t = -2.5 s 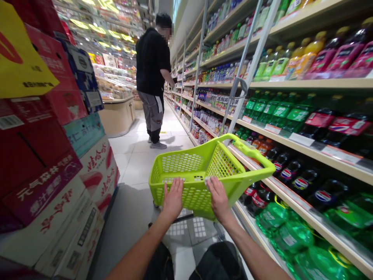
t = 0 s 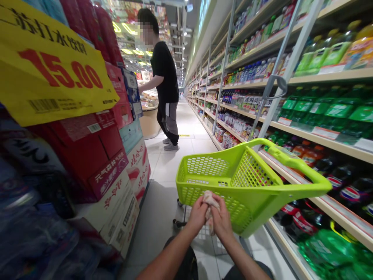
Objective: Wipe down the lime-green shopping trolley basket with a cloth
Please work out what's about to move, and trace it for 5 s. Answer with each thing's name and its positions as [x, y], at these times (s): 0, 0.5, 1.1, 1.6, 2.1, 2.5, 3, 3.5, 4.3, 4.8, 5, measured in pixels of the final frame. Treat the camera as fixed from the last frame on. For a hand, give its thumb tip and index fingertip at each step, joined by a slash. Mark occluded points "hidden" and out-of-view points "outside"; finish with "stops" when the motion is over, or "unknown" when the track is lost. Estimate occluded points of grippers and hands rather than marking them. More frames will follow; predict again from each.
lime-green shopping trolley: [233, 187] [233, 187] [233, 187] [233, 187] [228, 183] [229, 185] [227, 185] [227, 182] [229, 183] [227, 180] [225, 176]
crumpled whitish cloth: [210, 205] [214, 206] [215, 212] [212, 191] [230, 180] [272, 183] [298, 180] [284, 175] [235, 180] [230, 179] [230, 177]
left hand: [209, 202]/[211, 197] [209, 201]/[205, 201] [218, 206]/[214, 202] [213, 197]/[216, 195] [192, 196]/[194, 180] [195, 196]/[196, 180] [197, 196]/[199, 180] [196, 197]/[199, 180] [196, 200]/[198, 182] [189, 193]/[192, 180] [191, 196]/[194, 181]
right hand: [213, 205]/[211, 194] [216, 200]/[217, 194] [220, 212]/[221, 199] [223, 203]/[212, 190] [238, 193]/[228, 185] [279, 192]/[271, 181] [304, 184]/[295, 176] [290, 184]/[280, 174] [245, 189]/[235, 181] [233, 187]/[225, 179] [235, 182]/[227, 175]

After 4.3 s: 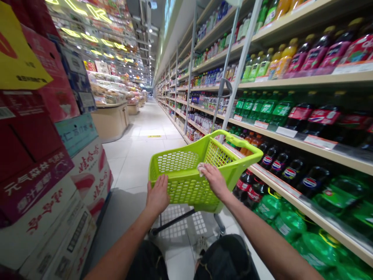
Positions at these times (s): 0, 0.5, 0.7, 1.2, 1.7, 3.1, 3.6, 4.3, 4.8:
lime-green shopping trolley: [197, 173] [195, 170] [193, 168] [191, 164] [191, 166] stops
crumpled whitish cloth: [202, 169] [197, 169] [197, 167] [185, 175] [191, 191] [179, 193] [183, 192] [202, 198] [213, 189]
left hand: [165, 195]/[167, 177] [158, 190]/[160, 177] [160, 192]/[162, 177] [163, 196]/[172, 183] [167, 195]/[175, 180] [160, 191]/[169, 178] [164, 194]/[173, 181] [173, 199]/[183, 185] [174, 200]/[183, 185]
right hand: [210, 175]/[202, 170] [200, 175]/[193, 170] [202, 171]/[195, 166] [191, 183]/[182, 176] [198, 200]/[191, 190] [187, 203]/[178, 194] [190, 205]/[183, 194] [210, 207]/[202, 197] [220, 203]/[213, 191]

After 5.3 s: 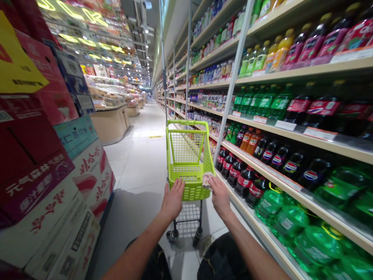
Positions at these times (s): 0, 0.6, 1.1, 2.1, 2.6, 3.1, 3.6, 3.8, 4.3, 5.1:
lime-green shopping trolley: [189, 165] [188, 164] [188, 163] [188, 161] [186, 164] [188, 158] stops
crumpled whitish cloth: [207, 180] [201, 182] [200, 171] [199, 176] [201, 177] [196, 176] [207, 174] [197, 172] [191, 180] [197, 178]
right hand: [214, 189]/[205, 178] [202, 185]/[198, 183] [207, 182]/[200, 173] [203, 179]/[196, 176] [210, 181]/[202, 175] [205, 183]/[197, 177] [207, 181]/[200, 175] [204, 177]/[199, 169] [193, 179]/[193, 177] [216, 181]/[209, 175]

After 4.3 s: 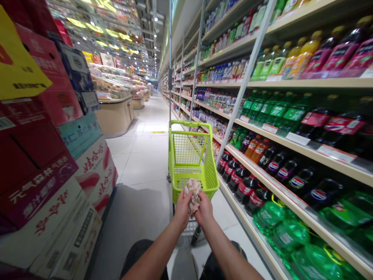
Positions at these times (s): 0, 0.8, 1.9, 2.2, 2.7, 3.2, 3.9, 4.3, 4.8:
lime-green shopping trolley: [191, 166] [192, 165] [180, 165] stops
crumpled whitish cloth: [193, 193] [199, 188] [194, 186] [182, 185] [185, 188] [181, 188] [168, 187] [172, 187] [173, 186]
left hand: [194, 192]/[191, 187] [198, 194]/[201, 185] [192, 190]/[195, 184] [181, 191]/[185, 186] [183, 196]/[188, 189] [179, 199]/[185, 193] [170, 194]/[173, 189] [172, 194]/[176, 188] [176, 194]/[179, 188]
right hand: [195, 192]/[195, 189] [218, 192]/[212, 185] [208, 192]/[199, 178] [209, 191]/[199, 177] [207, 192]/[199, 179] [205, 196]/[196, 184] stops

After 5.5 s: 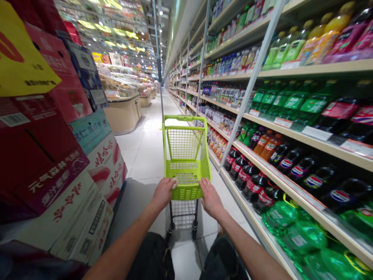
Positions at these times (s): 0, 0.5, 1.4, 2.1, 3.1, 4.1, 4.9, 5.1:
crumpled whitish cloth: [174, 184] [201, 184] [198, 167] [170, 152] [171, 149] [187, 157] [195, 162] [205, 166]
left hand: [174, 185]/[177, 184] [200, 190]/[203, 187] [197, 177]/[201, 172] [167, 154]/[171, 151] [170, 156]/[175, 151] [189, 163]/[192, 159] [194, 165]/[196, 164] [205, 172]/[208, 168]
right hand: [207, 198]/[199, 182] [218, 190]/[211, 178] [213, 191]/[210, 181] [219, 189]/[215, 176] [224, 188]/[220, 175] [228, 188]/[222, 174] [227, 186]/[219, 172] [226, 187]/[218, 173]

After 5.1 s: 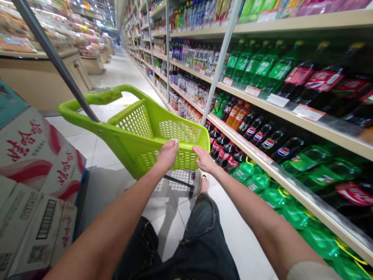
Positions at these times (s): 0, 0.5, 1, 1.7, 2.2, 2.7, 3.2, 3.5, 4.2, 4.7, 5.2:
lime-green shopping trolley: [150, 138] [152, 138] [154, 140] [153, 145] [158, 151] [160, 147] [159, 147] [161, 147] [164, 150] [162, 147] [161, 146]
crumpled whitish cloth: [175, 143] [187, 140] [205, 150] [198, 151] [166, 148] [99, 102] [96, 129] [112, 134] [113, 156] [140, 162] [158, 164]
left hand: [176, 148]/[179, 144] [189, 143]/[191, 137] [138, 143]/[141, 133] [150, 155]/[145, 138] [135, 162]/[142, 145] [86, 151]/[94, 127] [80, 151]/[92, 127] [77, 153]/[88, 128] [79, 154]/[86, 130] [117, 156]/[126, 139] [130, 157]/[136, 141]
right hand: [198, 161]/[191, 148] [185, 154]/[184, 138] [206, 157]/[201, 149] [198, 161]/[193, 151] [171, 157]/[163, 148] [112, 117]/[88, 100] [114, 135]/[92, 130] [119, 142]/[103, 137] [122, 165]/[110, 161] [144, 168]/[134, 163] [161, 170]/[153, 164]

